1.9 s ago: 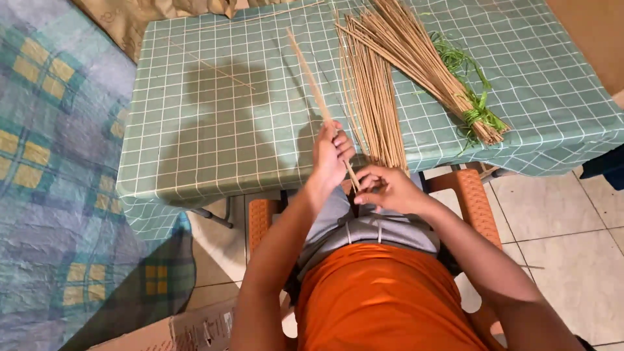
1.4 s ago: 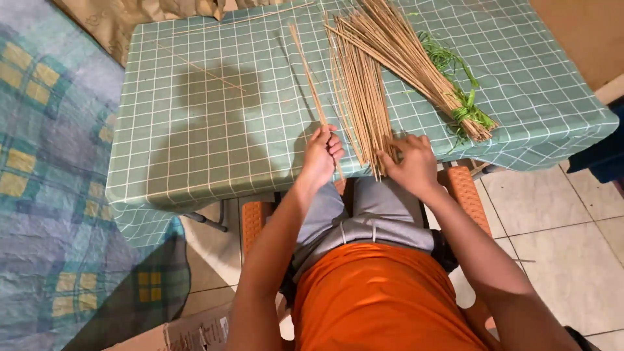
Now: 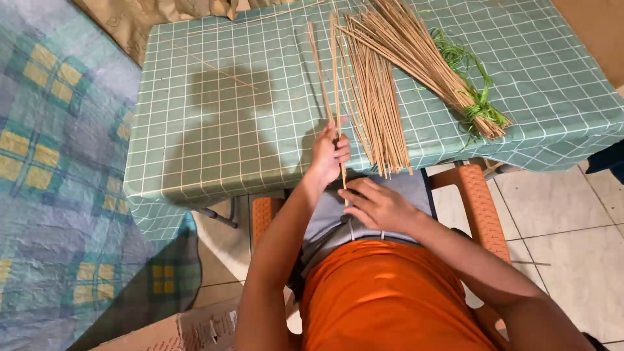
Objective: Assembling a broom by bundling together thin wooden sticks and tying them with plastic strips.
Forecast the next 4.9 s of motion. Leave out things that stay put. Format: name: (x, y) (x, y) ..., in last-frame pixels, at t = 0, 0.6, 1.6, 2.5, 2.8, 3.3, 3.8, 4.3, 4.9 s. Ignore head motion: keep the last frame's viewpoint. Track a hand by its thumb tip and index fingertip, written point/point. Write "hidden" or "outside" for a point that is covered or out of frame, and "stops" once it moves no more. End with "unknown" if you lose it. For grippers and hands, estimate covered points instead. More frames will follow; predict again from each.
left hand: (329, 123)/(340, 122) (334, 125)/(343, 131) (325, 124)/(334, 126) (327, 121)/(335, 140) (329, 123)/(338, 139) (330, 124)/(342, 136) (333, 125)/(346, 136) (325, 123)/(338, 124) (330, 120)/(338, 134)
right hand: (346, 202)/(344, 191) (380, 178)/(379, 163) (353, 200)/(352, 197) (400, 152)/(404, 147) (410, 146)/(407, 141) (356, 216)/(350, 209) (347, 224)/(350, 232) (348, 199)/(345, 187) (387, 176)/(384, 165)

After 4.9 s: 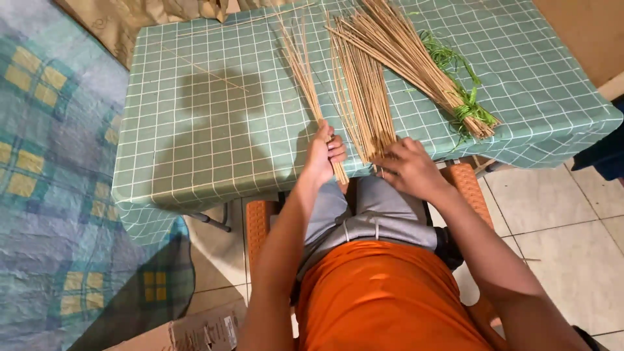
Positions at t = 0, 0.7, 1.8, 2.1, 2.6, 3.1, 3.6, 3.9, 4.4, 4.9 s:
bunch of thin wooden sticks: (313, 101) (312, 105) (332, 82) (322, 84) (327, 84) (331, 91) (325, 91) (326, 91) (333, 83) (330, 81)
left hand: (323, 120)/(331, 134) (331, 122)/(333, 137) (334, 107)/(347, 122) (331, 111)/(341, 123) (333, 110)/(344, 124) (352, 110)/(350, 122) (345, 112)/(345, 121) (335, 110)/(341, 122) (330, 110)/(345, 123) (329, 111)/(345, 122)
right hand: (380, 175)/(377, 164) (371, 188)/(369, 183) (353, 171)/(362, 160) (390, 146)/(398, 130) (397, 156)/(397, 136) (354, 195)/(353, 188) (354, 181)/(356, 160) (350, 183)/(358, 163) (385, 142)/(403, 144) (376, 140)/(378, 147)

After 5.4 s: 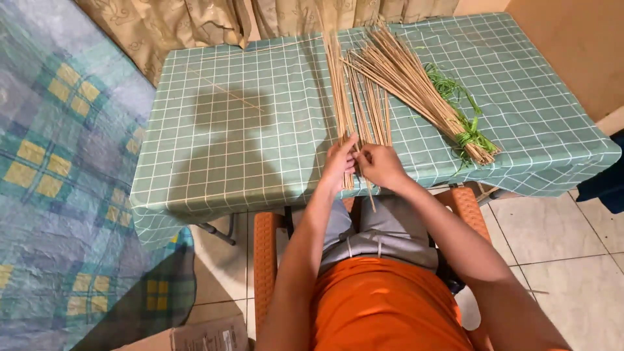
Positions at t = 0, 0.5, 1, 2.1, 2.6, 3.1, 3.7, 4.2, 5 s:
bunch of thin wooden sticks: (339, 99) (343, 108) (322, 109) (329, 108) (336, 108) (332, 109) (336, 112) (338, 113) (326, 108)
left hand: (356, 132)/(354, 139) (356, 131)/(359, 145) (337, 128)/(346, 145) (327, 128)/(347, 144) (356, 128)/(359, 141) (349, 131)/(356, 142) (334, 131)/(353, 140) (336, 132)/(352, 141) (351, 130)/(356, 147)
right hand: (360, 155)/(361, 161) (354, 157)/(359, 162) (365, 222)/(363, 200) (392, 166)/(396, 170) (358, 196)/(357, 196) (352, 200)/(348, 194) (370, 188)/(361, 170) (378, 176)/(377, 174) (358, 195)/(357, 193)

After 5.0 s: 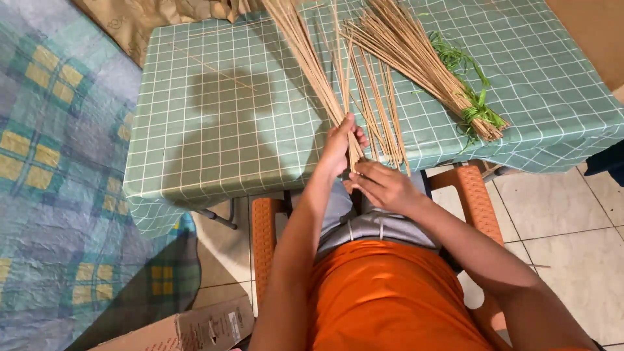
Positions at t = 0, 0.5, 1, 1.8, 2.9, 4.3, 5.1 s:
left hand: (349, 111)/(355, 129) (346, 108)/(346, 130) (351, 112)/(347, 130) (352, 112)/(356, 133) (338, 106)/(356, 124) (330, 109)/(334, 132) (355, 108)/(357, 124)
right hand: (358, 180)/(356, 178) (360, 165)/(360, 153) (391, 139)/(390, 142) (358, 180)/(355, 181) (378, 171)/(381, 174) (371, 167)/(365, 162) (371, 167)/(373, 172)

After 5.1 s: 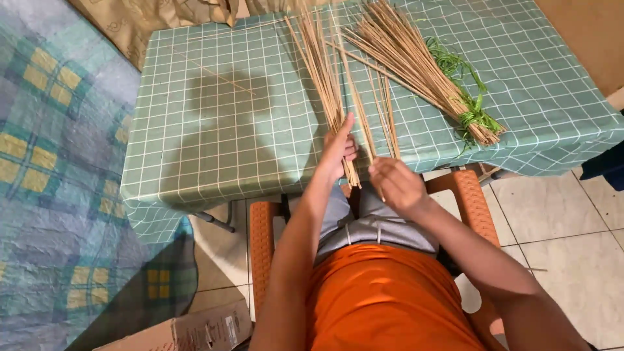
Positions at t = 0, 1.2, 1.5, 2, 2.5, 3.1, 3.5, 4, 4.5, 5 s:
bunch of thin wooden sticks: (330, 99) (335, 97) (324, 98) (325, 96) (322, 96) (331, 98) (330, 96) (334, 99) (328, 96) (296, 92)
left hand: (354, 113)/(356, 129) (355, 118)/(347, 138) (349, 116)/(342, 137) (350, 116)/(342, 137) (356, 120)/(353, 136) (353, 116)/(346, 138) (353, 118)/(345, 138) (357, 114)/(361, 131) (357, 121)/(361, 134) (345, 106)/(339, 132)
right hand: (370, 172)/(372, 177) (347, 192)/(351, 160) (358, 195)/(359, 153) (375, 169)/(371, 163) (352, 198)/(351, 195) (358, 191)/(360, 163) (393, 163)/(390, 159) (374, 174)/(370, 166) (357, 197)/(354, 192) (404, 166)/(377, 156)

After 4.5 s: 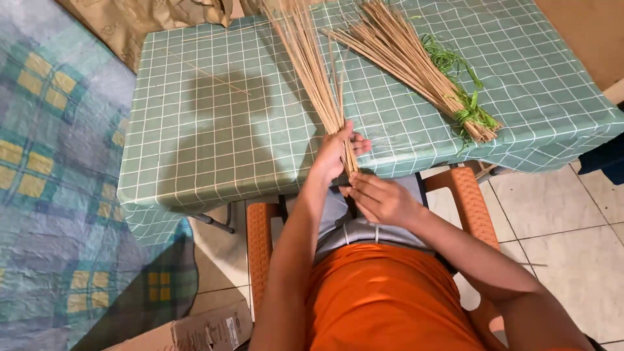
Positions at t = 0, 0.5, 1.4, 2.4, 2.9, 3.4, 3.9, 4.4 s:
bunch of thin wooden sticks: (322, 96) (290, 92) (320, 81) (270, 129) (269, 135) (271, 132) (258, 137) (271, 133)
green plastic strip: hidden hidden hidden hidden (448, 63) (462, 45) (452, 49) (362, 97)
left hand: (352, 120)/(357, 133) (339, 105)/(334, 131) (368, 119)/(361, 146) (354, 128)/(363, 127) (347, 137)/(354, 137) (348, 136)/(355, 138) (344, 132)/(355, 134) (335, 142)/(348, 145)
right hand: (352, 196)/(349, 191) (399, 165)/(373, 155) (360, 176)/(371, 139) (407, 133)/(394, 117) (459, 76)/(449, 58) (485, 22)/(485, 24) (390, 67)/(388, 66) (377, 103)/(369, 99)

